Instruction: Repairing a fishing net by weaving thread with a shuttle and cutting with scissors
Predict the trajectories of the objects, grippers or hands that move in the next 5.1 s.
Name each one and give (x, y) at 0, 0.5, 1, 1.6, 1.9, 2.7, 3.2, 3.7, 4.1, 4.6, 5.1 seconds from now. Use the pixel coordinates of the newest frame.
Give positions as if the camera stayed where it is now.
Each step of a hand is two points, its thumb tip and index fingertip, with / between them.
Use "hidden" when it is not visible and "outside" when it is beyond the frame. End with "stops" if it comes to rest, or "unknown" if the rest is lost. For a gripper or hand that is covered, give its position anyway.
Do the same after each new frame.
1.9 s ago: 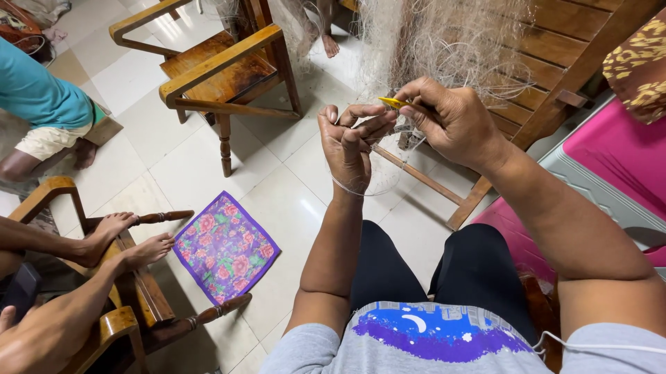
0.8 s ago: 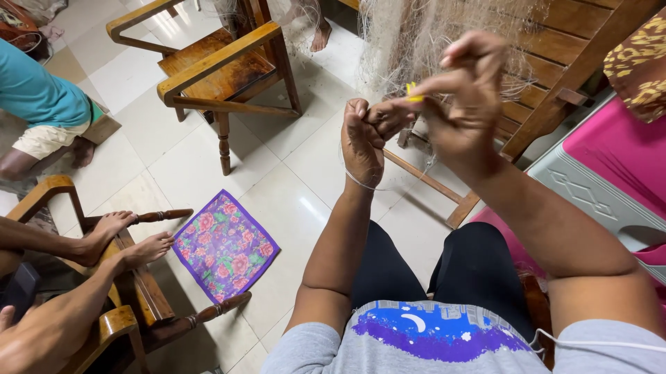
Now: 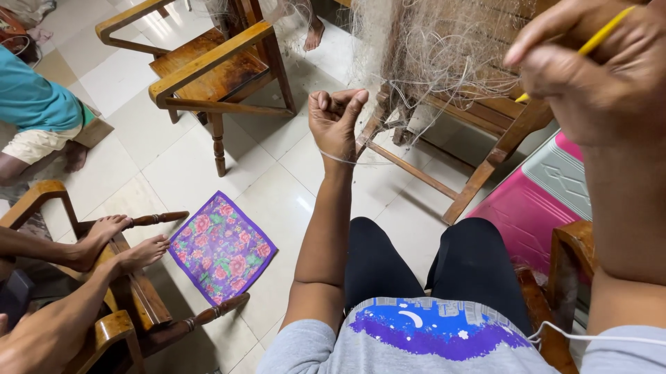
yellow netting shuttle: (578, 53) (425, 205) (445, 93) (416, 95) (390, 102) (630, 186) (472, 206) (490, 198) (484, 206) (359, 218) (297, 217)
black-handled scissors: hidden hidden hidden hidden hidden hidden (611, 259) (611, 259) (611, 259) (611, 259) (615, 282)
translucent fishing net: (432, 57) (435, 53) (439, 44) (434, 47) (434, 46) (441, 58) (434, 70) stops
left hand: (363, 97)/(329, 106) (369, 103)/(339, 102) (319, 110)/(349, 114) (302, 115)/(349, 121) (305, 114)/(362, 113) (349, 99)/(335, 101) (368, 116)/(361, 95) (494, 237)/(482, 168) (485, 210)/(502, 186) (379, 206)/(381, 207) (297, 211)/(310, 201)
right hand: (526, 58)/(510, 55) (395, 225)/(380, 216) (410, 82)/(412, 86) (392, 90)/(408, 89) (389, 102)/(382, 85) outside (461, 208)/(448, 209) (473, 203)/(473, 199) (577, 198)/(572, 185) (624, 288)/(648, 269) (630, 304)/(641, 303)

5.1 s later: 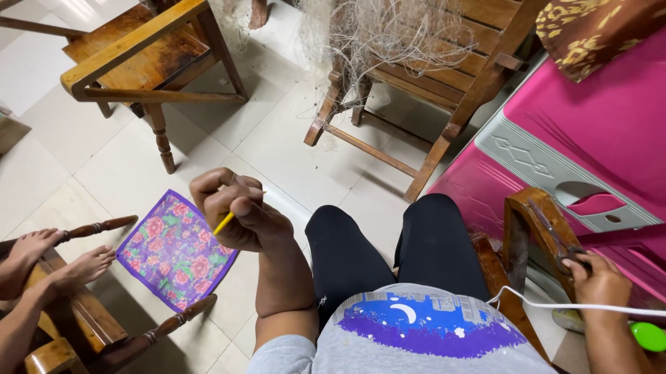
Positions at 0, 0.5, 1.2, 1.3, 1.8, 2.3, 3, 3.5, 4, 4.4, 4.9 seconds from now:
yellow netting shuttle: (235, 213) (190, 227) (204, 269) (207, 274) (215, 289) (216, 291) (216, 288) (229, 228) (282, 97) (322, 110) (410, 180)
black-handled scissors: (558, 241) (558, 229) (388, 101) (374, 82) (355, 50) (349, 40) (381, 52) (493, 123) (528, 196) (533, 200) (510, 152)
translucent fishing net: (390, 36) (390, 36) (390, 36) (390, 36) (390, 36) (390, 36) (390, 36) (390, 36) (390, 36) (373, 59) (408, 87)
left hand: (232, 207)/(251, 192) (155, 235)/(191, 221) (171, 282)/(205, 266) (182, 291)/(210, 275) (190, 314)/(223, 291) (192, 317)/(225, 295) (193, 308)/(224, 289) (208, 204)/(205, 209) (285, 82)/(282, 70) (318, 82)/(328, 72) (418, 155)/(418, 161)
right hand: (569, 257)/(578, 255) (579, 245)/(588, 237) (430, 119)/(415, 137) (414, 99)/(403, 122) (384, 70)/(390, 91) (375, 62)/(388, 82) (404, 67)/(413, 87) (492, 157)/(495, 150) (536, 215)/(546, 208) (539, 219)/(549, 216) (474, 182)/(471, 178)

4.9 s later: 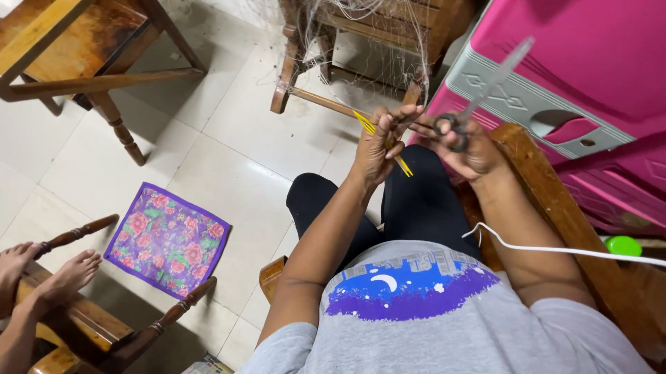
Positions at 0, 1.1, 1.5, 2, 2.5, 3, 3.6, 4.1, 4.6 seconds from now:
yellow netting shuttle: (382, 142) (330, 137) (309, 137) (292, 139) (288, 136) (296, 135) (334, 140) (369, 147) (427, 117)
black-handled scissors: (477, 102) (514, 99) (525, 98) (548, 96) (569, 95) (557, 109) (555, 112) (549, 108) (513, 121)
translucent fishing net: (359, 36) (381, 4) (370, 26) (341, 44) (334, 53) (348, 43) (373, 44) (385, 40) (386, 31)
left hand: (386, 114)/(388, 121) (324, 108)/(330, 110) (307, 104)/(311, 109) (281, 105)/(285, 107) (278, 101)/(283, 101) (292, 97)/(305, 87) (319, 104)/(343, 103) (369, 117)/(389, 104) (399, 86)/(422, 58)
right hand: (448, 136)/(445, 132) (470, 124)/(467, 121) (479, 117)/(476, 115) (497, 109)/(492, 107) (510, 108)/(506, 104) (501, 118)/(499, 114) (493, 124)/(494, 119) (489, 121)/(489, 116) (443, 135)/(452, 109)

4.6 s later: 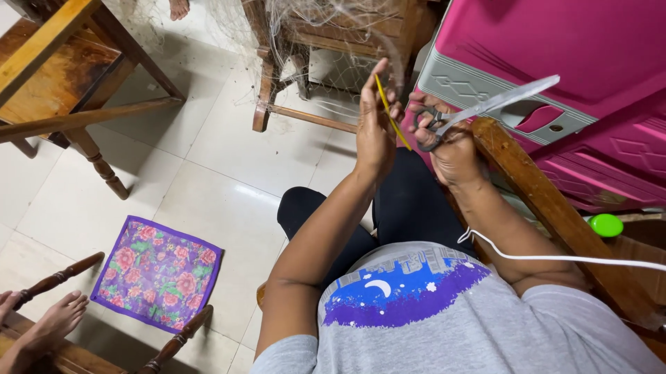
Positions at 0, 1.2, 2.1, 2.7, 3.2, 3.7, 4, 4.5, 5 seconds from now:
yellow netting shuttle: (391, 114) (517, 156) (512, 147) stops
black-handled scissors: (473, 111) (530, 144) (546, 131) (548, 135) (499, 115) (506, 96) (489, 110) (484, 111) (468, 117)
translucent fishing net: (333, 36) (348, 64) (346, 68) (332, 21) outside outside outside (313, 3) (300, 12)
left hand: (364, 89)/(383, 61) (388, 112)/(411, 86) (367, 113)/(390, 86) (379, 131)/(411, 101) (333, 106)/(346, 88) (205, 73)/(248, 43) (211, 113)/(318, 10) (222, 111)/(320, 43) (217, 130)/(312, 42)
right hand: (412, 131)/(418, 106) (546, 160)/(550, 151) (551, 152)/(558, 149) (486, 125)/(488, 117) (434, 135)/(424, 130) (453, 110)/(449, 111) (435, 122)/(432, 123) (429, 125)/(425, 126) (411, 139)/(406, 137)

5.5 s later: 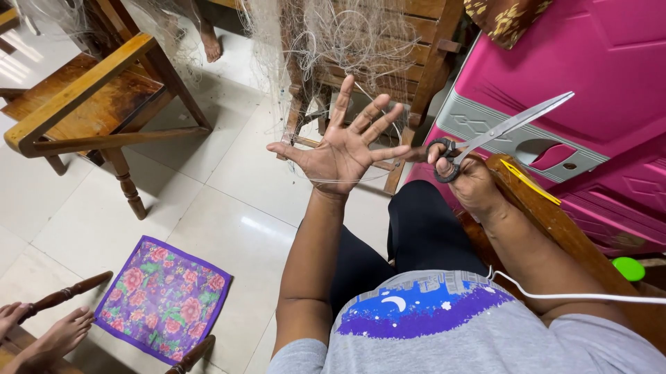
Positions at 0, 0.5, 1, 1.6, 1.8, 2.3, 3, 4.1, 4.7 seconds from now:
black-handled scissors: (487, 137) (480, 127) (498, 137) (505, 149) stops
translucent fishing net: (343, 47) (341, 47) (348, 55) (348, 64) (349, 63) (347, 58) (349, 60) stops
left hand: (267, 149)/(350, 78) (288, 145)/(373, 85) (247, 142)/(314, 142) (267, 134)/(357, 113) (269, 131)/(357, 113) (265, 139)/(364, 114) (264, 148)/(355, 101) (268, 136)/(372, 124) (264, 137)/(358, 100)
right hand: (437, 163)/(430, 164) (435, 157)/(427, 160) (449, 153)/(447, 155) (451, 160)/(448, 161) (453, 158)/(450, 159) (450, 161)/(446, 162) (453, 157)/(448, 160) (457, 157)/(452, 160) (452, 160)/(447, 161)

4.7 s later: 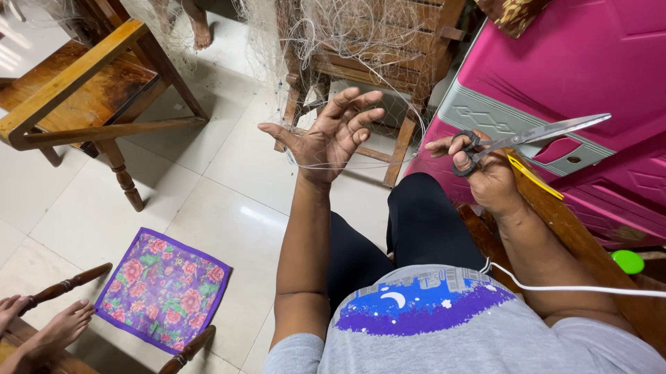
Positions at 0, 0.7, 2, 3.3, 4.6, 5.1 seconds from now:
black-handled scissors: (514, 140) (512, 140) (513, 138) (495, 125) (513, 107) (435, 164)
translucent fishing net: (354, 47) (349, 53) (338, 63) (343, 61) (338, 65) (330, 66)
left hand: (260, 128)/(358, 89) (257, 128)/(338, 119) (320, 114)/(369, 84) (301, 165)/(360, 88) (321, 151)/(372, 98) (289, 155)/(350, 93)
right hand: (456, 152)/(451, 153) (454, 152)/(451, 154) (454, 150)/(452, 151) (442, 140)/(443, 139) (455, 127)/(458, 130) (457, 188)/(469, 186)

